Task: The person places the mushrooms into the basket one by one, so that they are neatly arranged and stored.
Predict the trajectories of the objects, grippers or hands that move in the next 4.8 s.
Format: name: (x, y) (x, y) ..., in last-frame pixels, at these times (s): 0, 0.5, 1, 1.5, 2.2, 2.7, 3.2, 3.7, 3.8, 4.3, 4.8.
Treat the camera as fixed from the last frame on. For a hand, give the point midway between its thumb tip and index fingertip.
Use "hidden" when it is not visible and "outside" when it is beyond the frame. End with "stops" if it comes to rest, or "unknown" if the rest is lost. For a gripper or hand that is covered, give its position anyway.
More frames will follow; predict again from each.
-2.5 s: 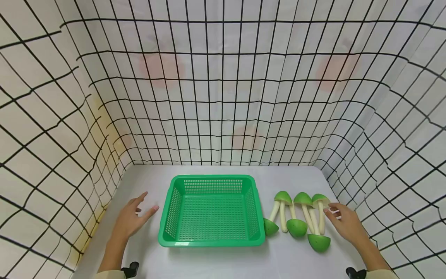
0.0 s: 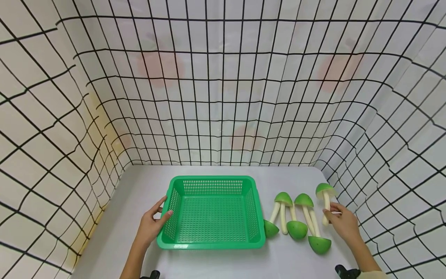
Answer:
green-capped toy mushroom: (326, 200) (318, 191) (306, 187) (286, 185) (258, 187) (245, 189) (232, 189) (218, 193) (216, 194) (207, 196) (198, 200)
right hand: (328, 206) (318, 197) (307, 191) (287, 191) (261, 192) (247, 193) (234, 193) (219, 197) (218, 197) (208, 200) (200, 204)

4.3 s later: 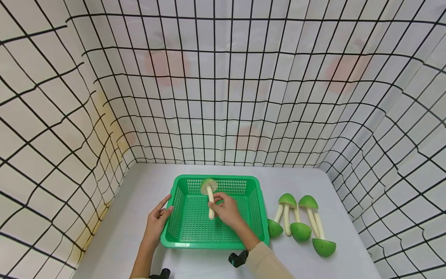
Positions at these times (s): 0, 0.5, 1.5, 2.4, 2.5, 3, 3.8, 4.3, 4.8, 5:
green-capped toy mushroom: (210, 196) (202, 200) (191, 208) stops
right hand: (212, 199) (204, 204) (194, 212) (195, 213) (195, 212) (206, 209) (233, 204) (257, 199) (285, 196) (297, 198)

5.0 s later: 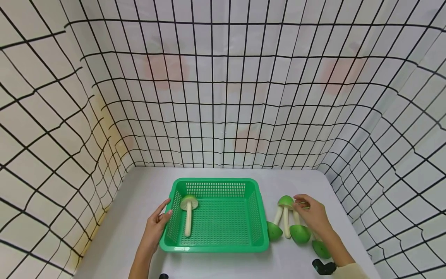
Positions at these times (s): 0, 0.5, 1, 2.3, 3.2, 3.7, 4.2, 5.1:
green-capped toy mushroom: (319, 243) (319, 243) (319, 243) (323, 238) (326, 235) (321, 229) (308, 219) (279, 209)
right hand: (296, 200) (312, 209) (320, 215) (320, 222) (323, 218) (320, 211) (308, 200) (278, 189)

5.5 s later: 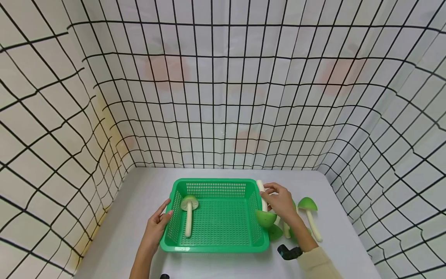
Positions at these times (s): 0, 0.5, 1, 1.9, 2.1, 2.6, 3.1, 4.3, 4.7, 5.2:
green-capped toy mushroom: (265, 208) (251, 209) (236, 209) (217, 217) (215, 218) (209, 222) (205, 225) (199, 227) stops
right hand: (264, 189) (250, 190) (236, 191) (217, 199) (215, 200) (210, 204) (206, 208) (203, 212) (201, 217) (202, 217)

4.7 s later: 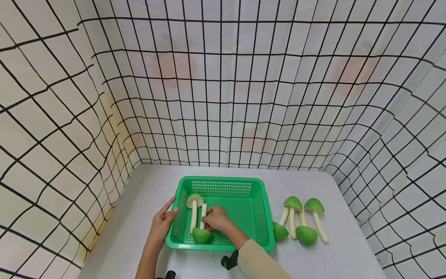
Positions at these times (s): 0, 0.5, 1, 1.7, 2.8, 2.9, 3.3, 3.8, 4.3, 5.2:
right hand: (206, 215) (207, 215) (215, 211) (230, 207) (260, 198) (263, 197) (273, 198) (290, 201) (309, 207) (324, 219)

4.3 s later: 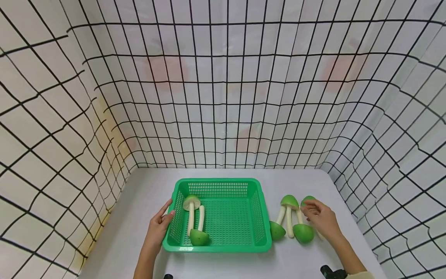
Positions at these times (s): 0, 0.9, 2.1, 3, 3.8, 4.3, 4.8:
green-capped toy mushroom: (309, 201) (309, 201) (309, 209) (309, 198) (282, 188) (267, 188) (252, 187)
right hand: (305, 204) (320, 216) (318, 222) (315, 211) (285, 199) (270, 198) (255, 199)

